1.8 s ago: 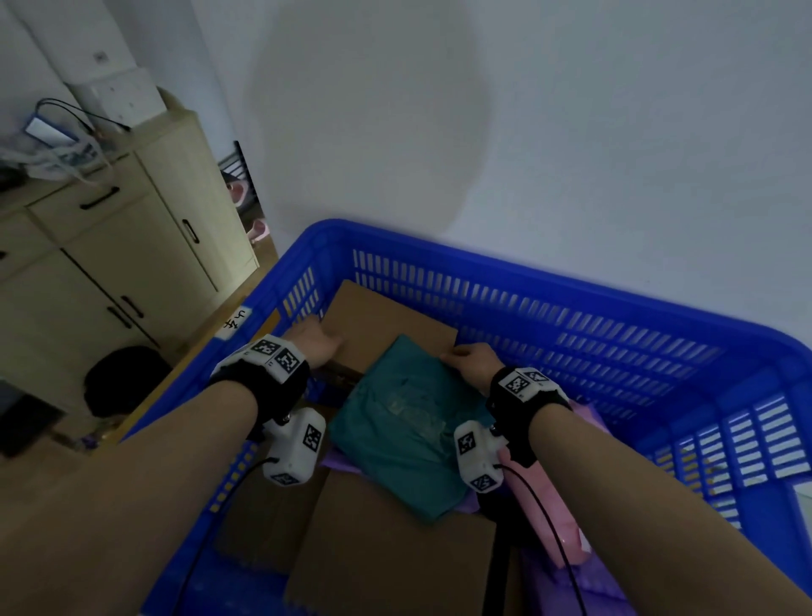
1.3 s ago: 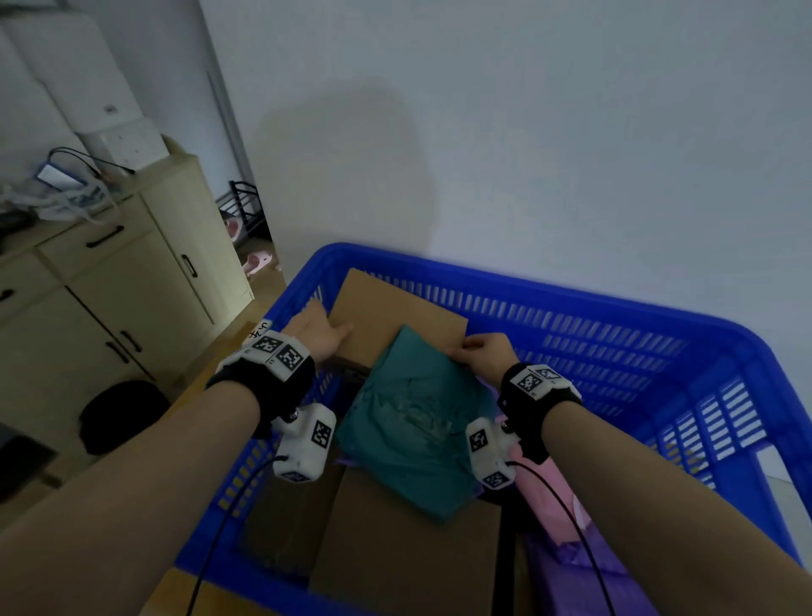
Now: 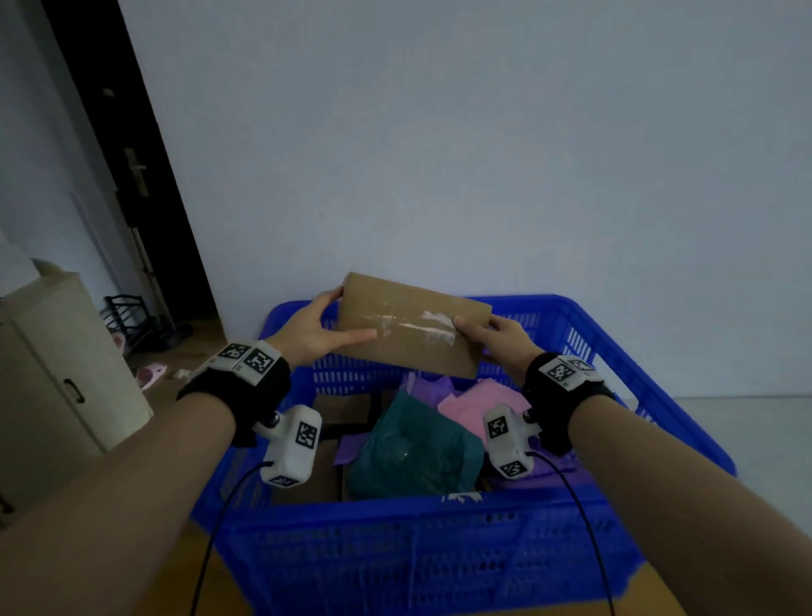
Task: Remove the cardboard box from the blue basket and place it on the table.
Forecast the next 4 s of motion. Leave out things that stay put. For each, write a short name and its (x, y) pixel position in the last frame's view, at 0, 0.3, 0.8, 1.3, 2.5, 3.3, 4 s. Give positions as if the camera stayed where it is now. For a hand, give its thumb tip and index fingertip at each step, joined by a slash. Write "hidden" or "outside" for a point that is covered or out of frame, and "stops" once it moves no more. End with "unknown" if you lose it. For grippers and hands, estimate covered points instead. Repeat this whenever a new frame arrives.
cardboard box with white label and tape marks: (412, 325) (430, 334) (435, 335) (467, 275) (750, 321) (715, 459) (701, 469)
left hand: (373, 332)/(348, 286) (385, 365)/(361, 286) (400, 324)/(365, 293) (439, 263)/(404, 270) (796, 322)/(780, 309) (740, 446)/(722, 432) (735, 472)/(707, 448)
right hand: (456, 319)/(458, 320) (479, 328)/(483, 341) (483, 360)/(501, 337) (521, 331)/(560, 324) outside (808, 481)/(793, 454) (783, 481)/(775, 465)

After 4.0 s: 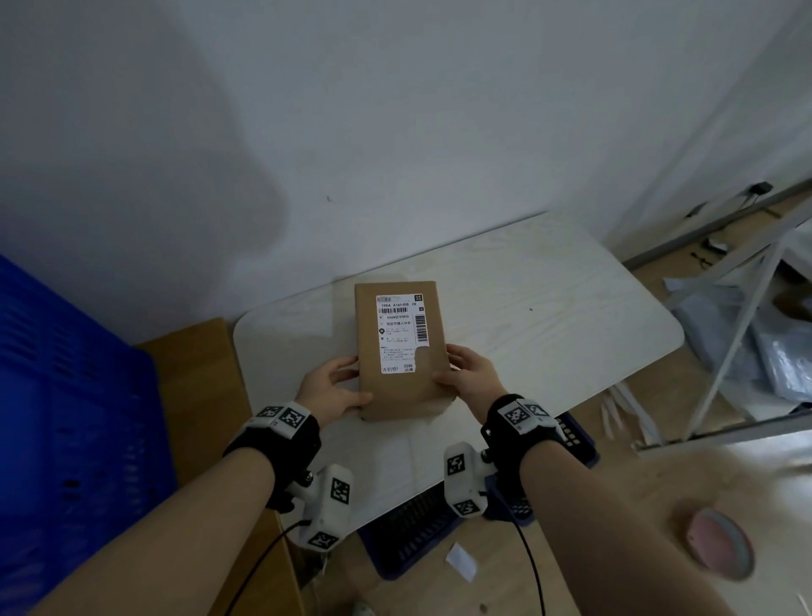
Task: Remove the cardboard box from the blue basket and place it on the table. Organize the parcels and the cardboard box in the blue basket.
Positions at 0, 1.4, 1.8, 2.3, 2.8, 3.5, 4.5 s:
cardboard box with white label and tape marks: (402, 349) (291, 368) stops
left hand: (369, 399)/(357, 362) outside outside outside outside outside outside
right hand: (434, 382)/(441, 351) outside outside outside outside outside outside

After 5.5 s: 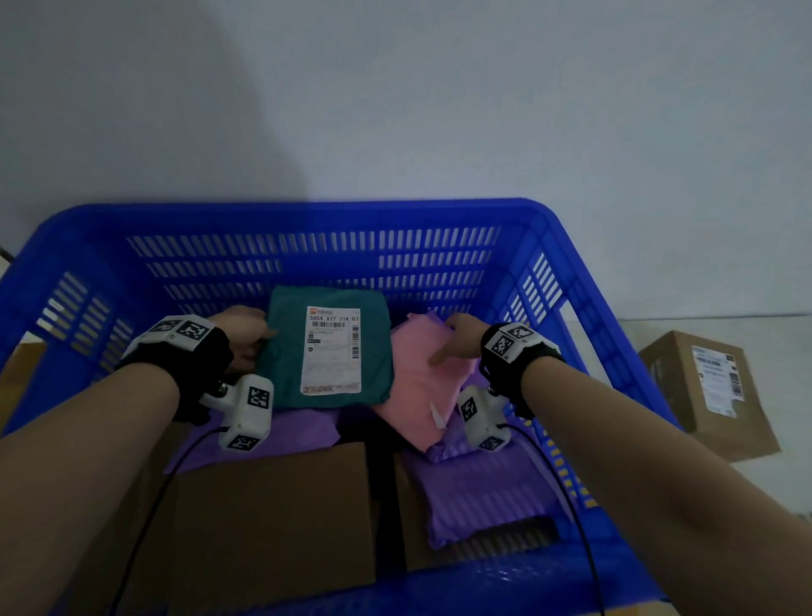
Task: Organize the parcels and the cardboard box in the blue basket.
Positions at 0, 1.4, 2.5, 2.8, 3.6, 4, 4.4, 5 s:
teal mailer parcel: (329, 347) (320, 318) (328, 360) (338, 359) (324, 395) stops
pink mailer parcel: (424, 378) (438, 252) (346, 329) (374, 305) (350, 330) (335, 346) (336, 346) (332, 357)
left hand: (275, 335)/(283, 333) (257, 327)/(256, 325) (283, 344)/(287, 343) (293, 342)/(288, 343) (312, 331)/(309, 329) (292, 353)/(293, 351) (292, 355)/(284, 353) (211, 391)/(204, 384)
right hand: (426, 358)/(448, 327) (480, 212)/(466, 210) (371, 366)/(371, 352) (410, 312)/(402, 310) (370, 377)/(379, 336) (360, 386)/(367, 348) (362, 375)/(365, 341) (351, 382)/(365, 349)

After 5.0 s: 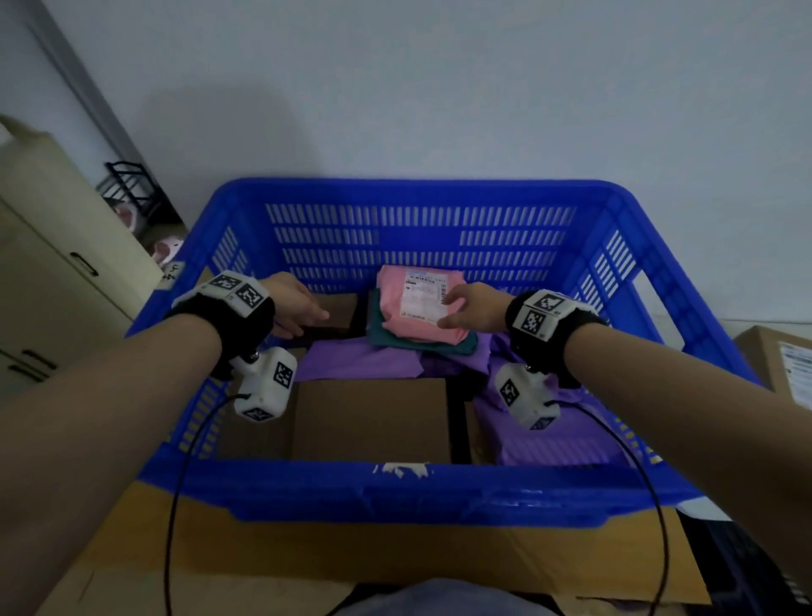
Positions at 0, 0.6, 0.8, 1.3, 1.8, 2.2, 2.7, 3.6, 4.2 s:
cardboard box with torn white label: (370, 420) (368, 420) (369, 423) (360, 404) (351, 331) (365, 268) (396, 224) (418, 182) (434, 245)
left hand: (328, 319)/(320, 316) (313, 397)/(286, 401) (308, 398)/(297, 394) (315, 351)/(292, 376) (296, 230)/(278, 256) (304, 191)/(286, 204) (334, 167)/(323, 207) (362, 175)/(349, 151) (369, 196)/(424, 139)
right hand: (437, 323)/(447, 303) (411, 386)/(435, 387) (413, 389)/(435, 396) (424, 366)/(437, 379) (432, 284)/(440, 311) (451, 236)/(451, 225) (488, 264)/(481, 225) (533, 181)/(544, 161) (493, 285)/(477, 210)

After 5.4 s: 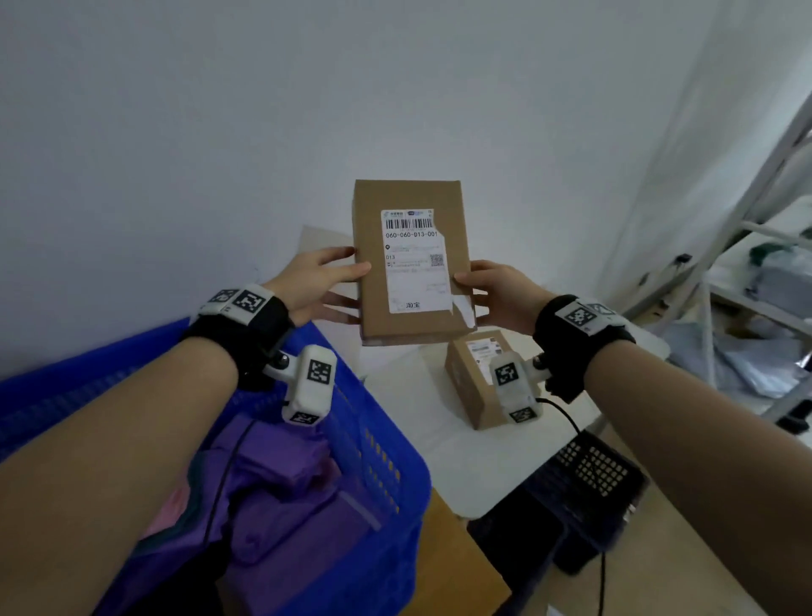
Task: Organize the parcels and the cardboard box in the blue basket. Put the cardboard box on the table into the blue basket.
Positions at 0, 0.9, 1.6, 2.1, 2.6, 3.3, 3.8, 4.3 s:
cardboard box with torn white label: (412, 262) (509, 333) (502, 334) (502, 334) (502, 334) hidden hidden hidden
left hand: (370, 267)/(360, 251) (483, 350)/(472, 340) (481, 326)/(465, 323) (398, 260)/(391, 257) (133, 370)/(137, 361) outside outside outside
right hand: (454, 281)/(443, 276) (539, 338)/(532, 332) (534, 310)/(533, 304) (419, 261)/(420, 252) (186, 363)/(204, 344) outside outside outside

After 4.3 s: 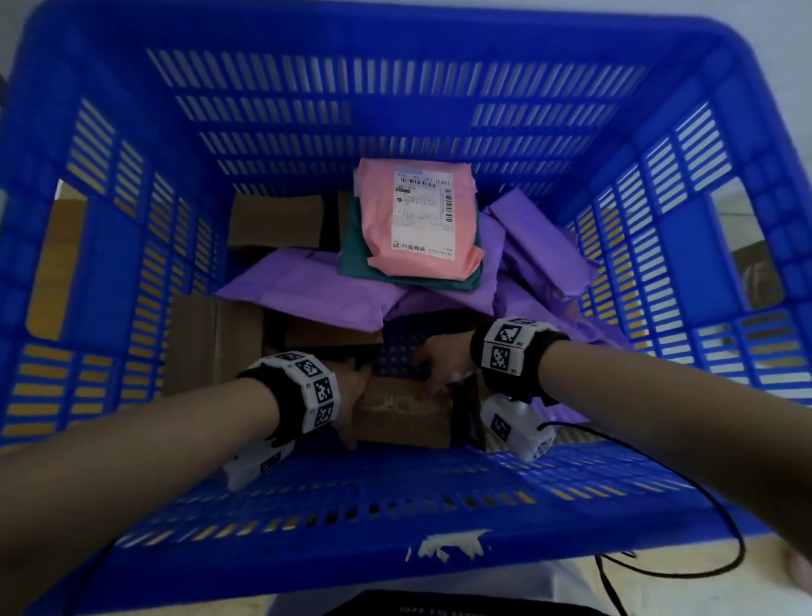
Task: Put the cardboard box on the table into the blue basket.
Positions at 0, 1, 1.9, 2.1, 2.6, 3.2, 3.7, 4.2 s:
small cardboard box with label: (403, 411) (407, 406) (407, 400) (411, 401) (426, 396) (434, 396) (440, 409) (440, 409)
left hand: (357, 440)/(370, 359) (402, 386)/(387, 374) (386, 381)/(378, 358) (393, 383)/(391, 356) (393, 362)/(395, 363) (395, 375)/(396, 360) (371, 383)/(376, 378) (284, 299)/(285, 265)
right hand: (423, 398)/(425, 377) (426, 397)/(408, 351) (403, 381)/(403, 350) (394, 365)/(383, 326) (418, 345)/(430, 338) (433, 362)/(429, 350) (420, 328)/(417, 306) (366, 337)/(347, 301)

